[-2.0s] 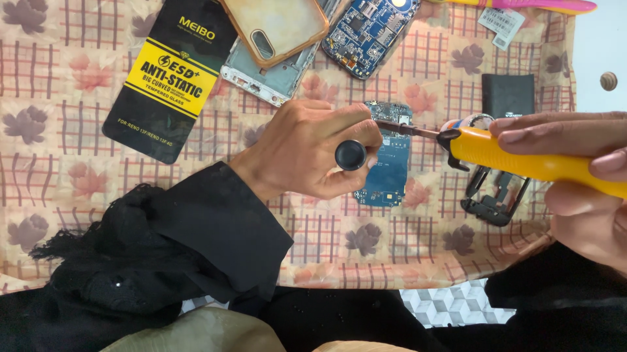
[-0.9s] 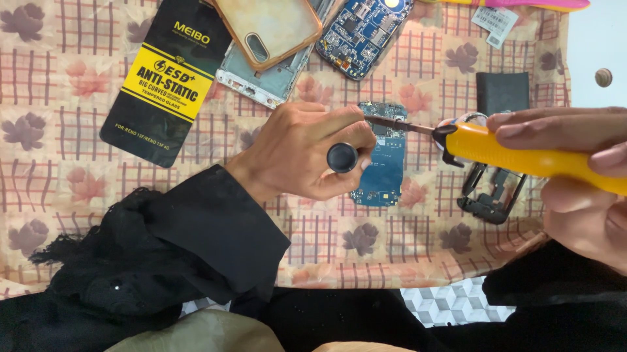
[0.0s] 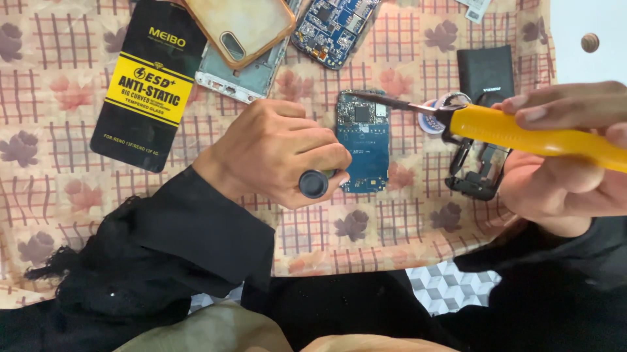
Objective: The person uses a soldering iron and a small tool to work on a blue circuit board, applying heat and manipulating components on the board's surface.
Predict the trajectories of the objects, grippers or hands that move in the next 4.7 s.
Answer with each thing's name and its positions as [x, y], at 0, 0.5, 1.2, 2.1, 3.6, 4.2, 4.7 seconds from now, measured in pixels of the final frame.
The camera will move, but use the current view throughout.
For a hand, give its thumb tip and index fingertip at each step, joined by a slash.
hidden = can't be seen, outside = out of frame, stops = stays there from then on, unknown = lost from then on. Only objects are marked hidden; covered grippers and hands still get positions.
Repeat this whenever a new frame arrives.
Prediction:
yellow soldering iron: [505, 129] [501, 152] [483, 162] [483, 164] [486, 169] [488, 171] [485, 175]
green and black screwdriver: [319, 181] [319, 184] [298, 160] stops
left hand: [347, 172]/[334, 161] [337, 169]/[334, 164] [322, 175]/[324, 169] [316, 165]/[326, 163] stops
right hand: [577, 162]/[592, 117] [549, 195]/[595, 153] [519, 201]/[570, 170] [523, 201]/[576, 169] [520, 202]/[569, 163] [511, 195]/[563, 172] [504, 188]/[531, 176]

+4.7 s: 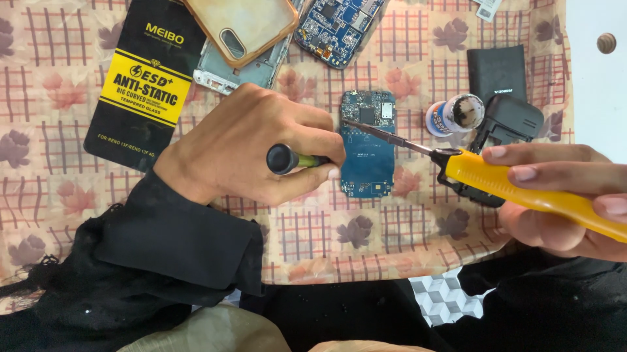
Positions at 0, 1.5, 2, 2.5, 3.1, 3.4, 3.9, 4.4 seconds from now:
yellow soldering iron: [493, 179] [498, 171] [496, 172] [493, 168] [491, 171] [491, 171] [495, 168] [492, 166]
right hand: [512, 193]/[541, 181] [525, 203]/[593, 176] [530, 197]/[582, 178] [516, 200]/[602, 182] [513, 203]/[591, 186] [520, 200]/[596, 186] [536, 197]/[607, 180] [529, 197]/[603, 182]

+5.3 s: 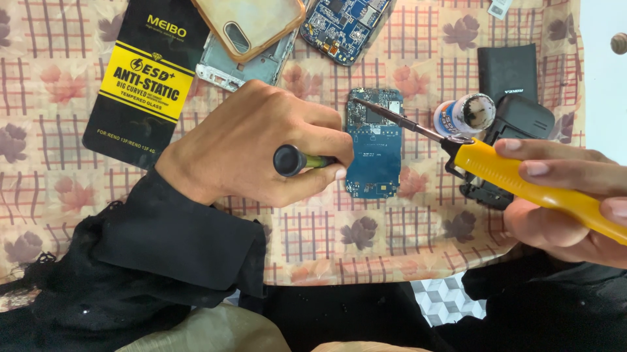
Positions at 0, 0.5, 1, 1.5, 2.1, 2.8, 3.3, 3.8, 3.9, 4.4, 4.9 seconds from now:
right hand: [526, 208]/[612, 196] [545, 194]/[603, 182] [511, 221]/[596, 201] [543, 198]/[598, 186] [522, 206]/[589, 189] [536, 196]/[602, 181] [533, 199]/[585, 186] [522, 208]/[595, 193] [524, 203]/[591, 189] [538, 197]/[606, 174] [516, 217]/[536, 202]

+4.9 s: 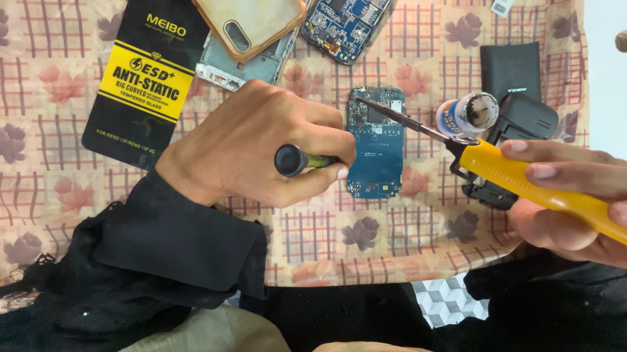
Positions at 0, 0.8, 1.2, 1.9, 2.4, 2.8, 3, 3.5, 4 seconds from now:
right hand: [519, 217]/[539, 202] [531, 206]/[581, 188] [524, 203]/[562, 184] [531, 210]/[552, 196] [523, 226]/[534, 199] [524, 229]/[527, 208] [520, 223]/[524, 200] [529, 226]/[534, 197] [533, 211]/[549, 195]

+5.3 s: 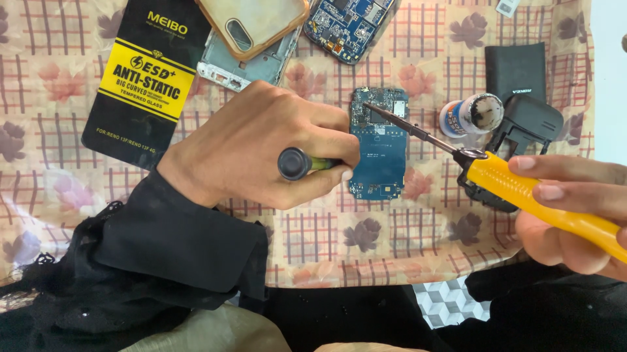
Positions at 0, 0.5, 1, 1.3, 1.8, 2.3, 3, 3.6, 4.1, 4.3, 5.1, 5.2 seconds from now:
yellow soldering iron: [505, 184] [505, 182] [502, 181] [503, 183] [504, 182] [502, 185] [501, 185] [509, 175] [507, 180] [510, 177] [508, 172] [509, 172]
green and black screwdriver: [310, 163] [310, 164] [310, 163] [310, 163] [310, 163] [310, 164] [296, 146] [304, 157] stops
right hand: [522, 219]/[557, 200] [525, 212]/[558, 203] [520, 219]/[565, 201] [521, 223]/[579, 212] [529, 208]/[553, 209] [520, 214]/[548, 217] [524, 227]/[593, 216] [534, 210]/[565, 208] [536, 213]/[623, 210] [539, 199]/[562, 190] [543, 213]/outside [541, 214]/[624, 208]

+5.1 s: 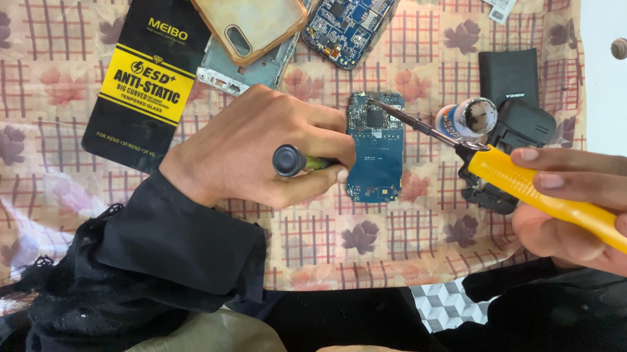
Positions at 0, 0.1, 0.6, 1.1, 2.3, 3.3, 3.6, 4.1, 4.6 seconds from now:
yellow soldering iron: [505, 175] [505, 175] [505, 181] [574, 174] [606, 184] [619, 187] [617, 199] [530, 203] [508, 200]
right hand: [540, 216]/outside [538, 216]/[618, 209] [525, 209]/[589, 207] [574, 182]/[611, 198] [576, 186]/[622, 175] [579, 198]/outside [574, 213]/[626, 186] [584, 268]/[579, 202] [571, 268]/[551, 204]

